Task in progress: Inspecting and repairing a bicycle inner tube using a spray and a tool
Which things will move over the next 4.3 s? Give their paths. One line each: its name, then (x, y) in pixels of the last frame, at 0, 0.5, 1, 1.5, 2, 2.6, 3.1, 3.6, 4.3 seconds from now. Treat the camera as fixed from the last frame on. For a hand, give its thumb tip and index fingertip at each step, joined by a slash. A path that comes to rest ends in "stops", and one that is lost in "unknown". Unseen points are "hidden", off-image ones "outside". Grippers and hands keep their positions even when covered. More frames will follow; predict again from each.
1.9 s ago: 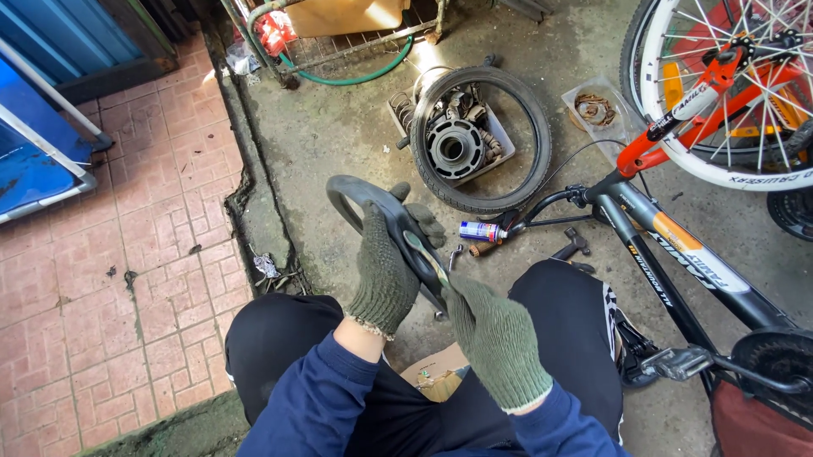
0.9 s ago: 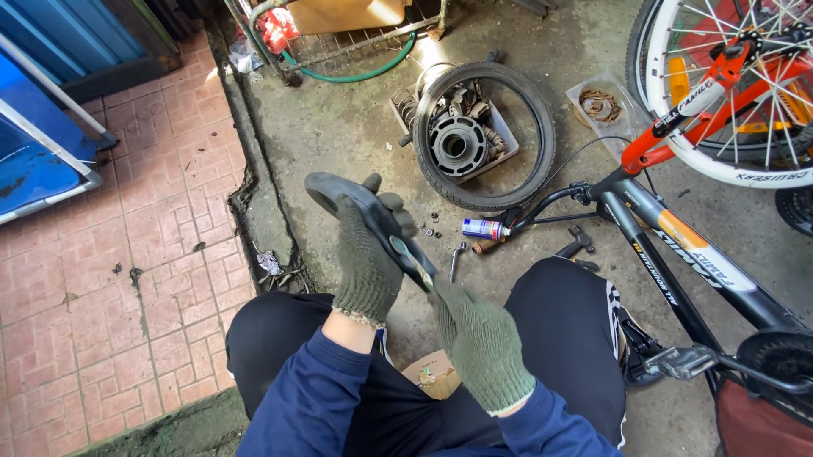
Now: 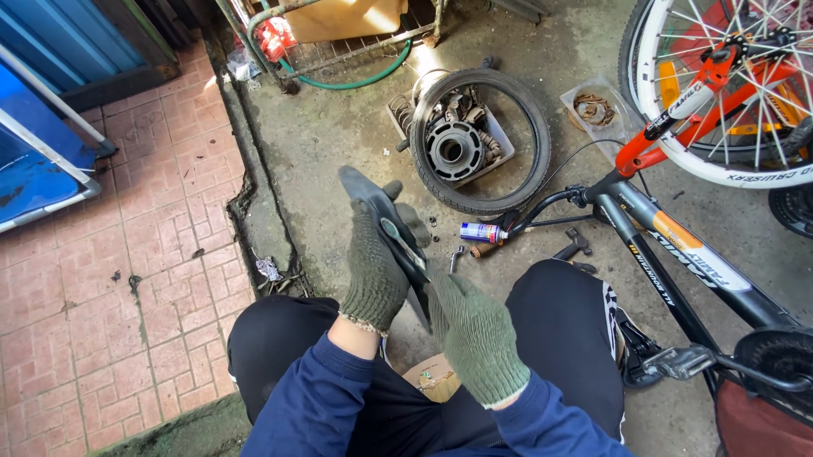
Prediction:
old white and green toothbrush: (415, 259) (417, 249) (420, 250) (427, 270) (429, 298) (427, 292) (421, 272) (422, 253) (423, 266)
left hand: (358, 199)/(395, 184) (371, 203)/(404, 191) (370, 204)/(404, 193) (367, 203)/(400, 190) (341, 199)/(379, 184) (337, 204)/(380, 186) (348, 202)/(388, 186) (376, 209)/(420, 198) (354, 208)/(417, 196)
right hand: (437, 300)/(436, 270) (436, 296)/(437, 260) (437, 297)/(437, 265) (445, 313)/(445, 281) (451, 340)/(448, 306) (444, 330)/(446, 291) (444, 326)/(443, 295) (443, 304)/(435, 266) (445, 327)/(439, 287)

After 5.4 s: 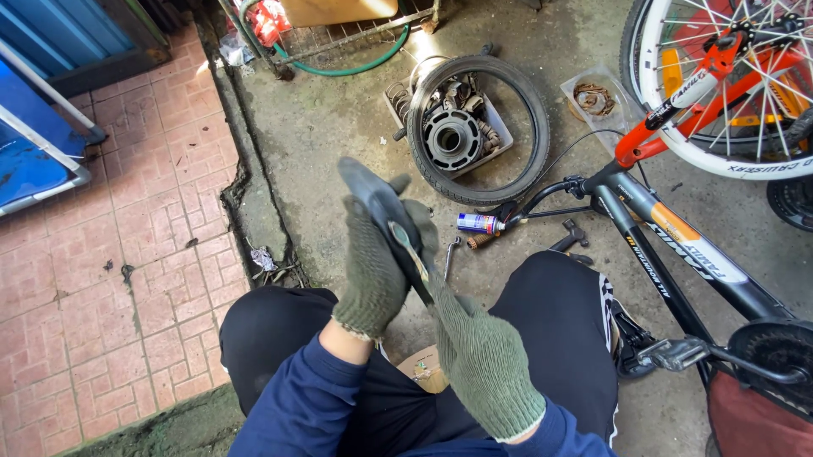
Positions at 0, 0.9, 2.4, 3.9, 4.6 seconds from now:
black rubber inner tube: (390, 226) (386, 226) (387, 228) (407, 228) (394, 226)
old white and green toothbrush: (419, 265) (422, 260) (417, 264) (427, 243) (419, 253)
left hand: (341, 199)/(406, 176) (359, 201)/(405, 191) (336, 196)/(403, 188) (389, 207)/(439, 201) (363, 200)/(411, 189)
right hand: (448, 330)/(442, 289) (446, 320)/(441, 270) (443, 323)/(437, 281) (441, 299)/(444, 250) (430, 296)/(431, 257)

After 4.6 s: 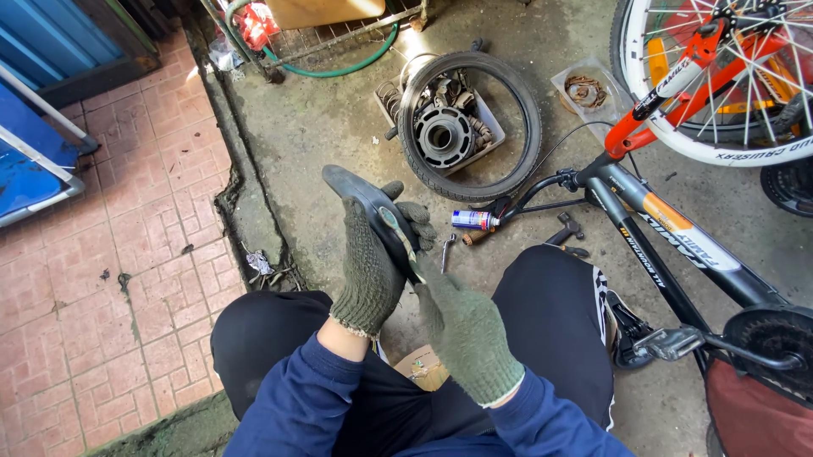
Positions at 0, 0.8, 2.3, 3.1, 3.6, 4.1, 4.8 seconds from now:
black rubber inner tube: (382, 226) (359, 202) (366, 160) (375, 241) (393, 239) (367, 176) (400, 152)
old white and green toothbrush: (409, 251) (389, 208) (371, 171) (369, 227) (376, 215) (365, 154) (373, 147)
spray can with red straw: (474, 220) (474, 220) (479, 224) (554, 217) (516, 206) (467, 133) (462, 134)
left hand: (349, 201)/(399, 188) (390, 187)/(379, 176) (380, 154)/(336, 115) (388, 196)/(380, 163) (392, 185)/(386, 154) (375, 120)/(370, 99) (374, 102)/(377, 93)
right hand: (421, 294)/(421, 255) (417, 224)/(421, 198) (485, 218)/(511, 227) (595, 190)/(592, 175) (509, 182)/(535, 140) (443, 131)/(474, 74) (440, 148)/(460, 96)

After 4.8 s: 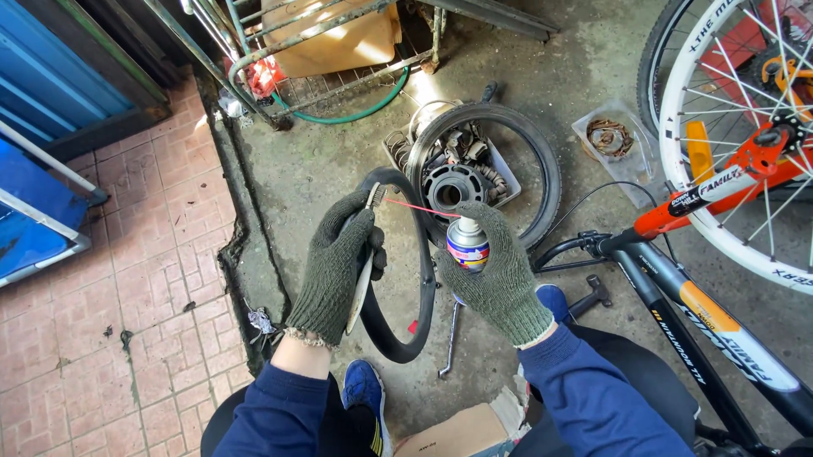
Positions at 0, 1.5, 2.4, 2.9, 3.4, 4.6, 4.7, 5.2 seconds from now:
old white and green toothbrush: (366, 260) (368, 268) (367, 268) (368, 269) (370, 270) (374, 271) stops
left hand: (367, 213)/(373, 196) (369, 222)/(378, 205) (366, 224)/(376, 202) (366, 223)/(376, 201) (367, 223)/(379, 200) (370, 226)/(377, 212) (371, 228)/(376, 212) (375, 232)/(376, 215)
right hand: (443, 258)/(465, 206) (445, 264)/(465, 209) (445, 261)/(467, 207) (443, 260)/(466, 208) (440, 261)/(466, 207) (434, 267)/(453, 225) stops

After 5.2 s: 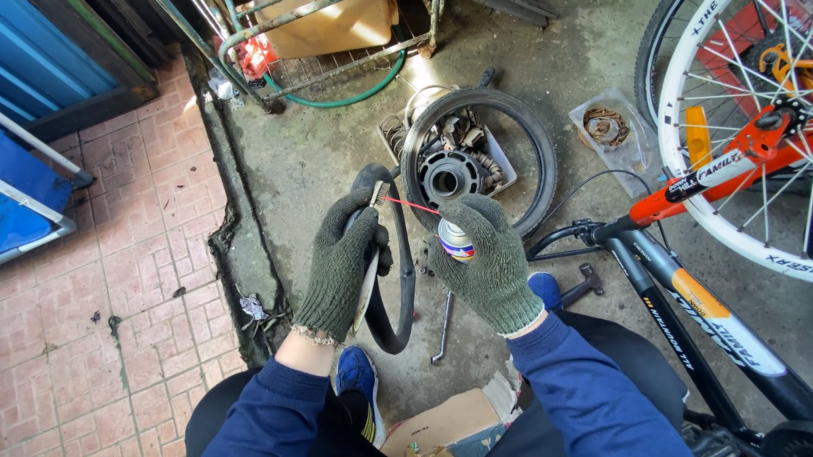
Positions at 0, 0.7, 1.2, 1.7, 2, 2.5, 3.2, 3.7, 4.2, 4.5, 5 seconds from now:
black rubber inner tube: (386, 259) (387, 260) (375, 258) (382, 260) (380, 261) (382, 261) (347, 251) (349, 255) (353, 248) stops
old white and green toothbrush: (372, 256) (374, 259) (370, 253) (371, 257) (369, 257) (374, 259) (343, 254) (344, 258) (356, 254) (364, 247) (376, 249)
spray can with red straw: (457, 241) (453, 245) (454, 240) (457, 237) (456, 237) (456, 236) (440, 228) (435, 297) stops
left hand: (371, 215)/(371, 198) (376, 216)/(378, 200) (372, 215)/(372, 200) (372, 214)/(373, 200) (369, 213)/(370, 200) (376, 216)/(377, 202) (339, 208)/(334, 192) (343, 216)/(332, 195) (354, 215)/(312, 190) (363, 208)/(314, 181) (380, 225)/(327, 179)
right hand: (431, 246)/(451, 207) (429, 248)/(441, 217) (434, 240)/(448, 205) (435, 242)/(453, 204) (433, 245)/(450, 204) (432, 241)/(449, 202) (427, 241)/(451, 196) (432, 304)/(440, 274) (436, 317)/(433, 277) (422, 261)/(437, 228) (379, 315)/(389, 244)

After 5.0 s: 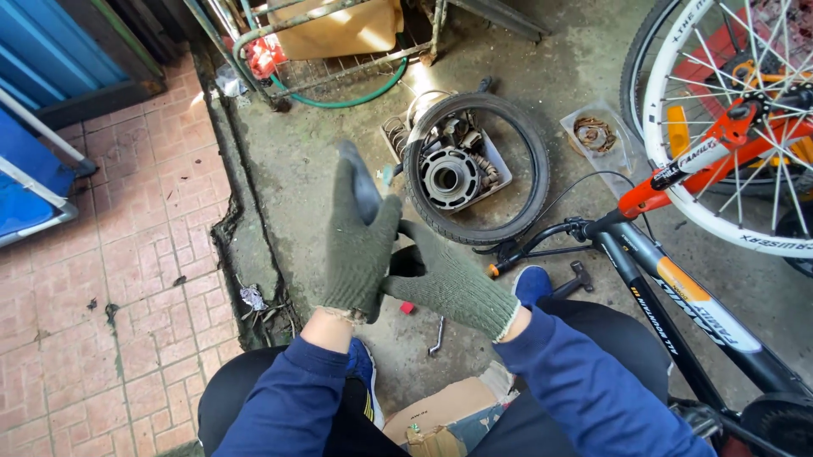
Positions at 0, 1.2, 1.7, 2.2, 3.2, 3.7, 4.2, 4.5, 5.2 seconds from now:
black rubber inner tube: (363, 222) (372, 247) (365, 239) (371, 248) (379, 229) (373, 249) (374, 241) (372, 214) (397, 215)
old white and green toothbrush: (386, 228) (410, 207) (405, 197) (411, 197) (414, 211) (429, 199) (404, 219) (455, 184) (475, 180)
left hand: (391, 205)/(342, 163) (313, 168)/(378, 186) (309, 184)/(387, 205) (319, 198)/(387, 207) (391, 241)/(378, 205) (384, 244)/(370, 204) (377, 235)/(365, 197) (370, 264)/(387, 214) (370, 212)/(355, 215)
right hand: (389, 288)/(398, 224) (428, 231)/(425, 208) (425, 219)/(422, 200) (427, 215)/(420, 195) (436, 232)/(430, 226) (437, 211)/(433, 208) (424, 241)/(418, 234) (428, 229)/(448, 175) (442, 195)/(452, 185)

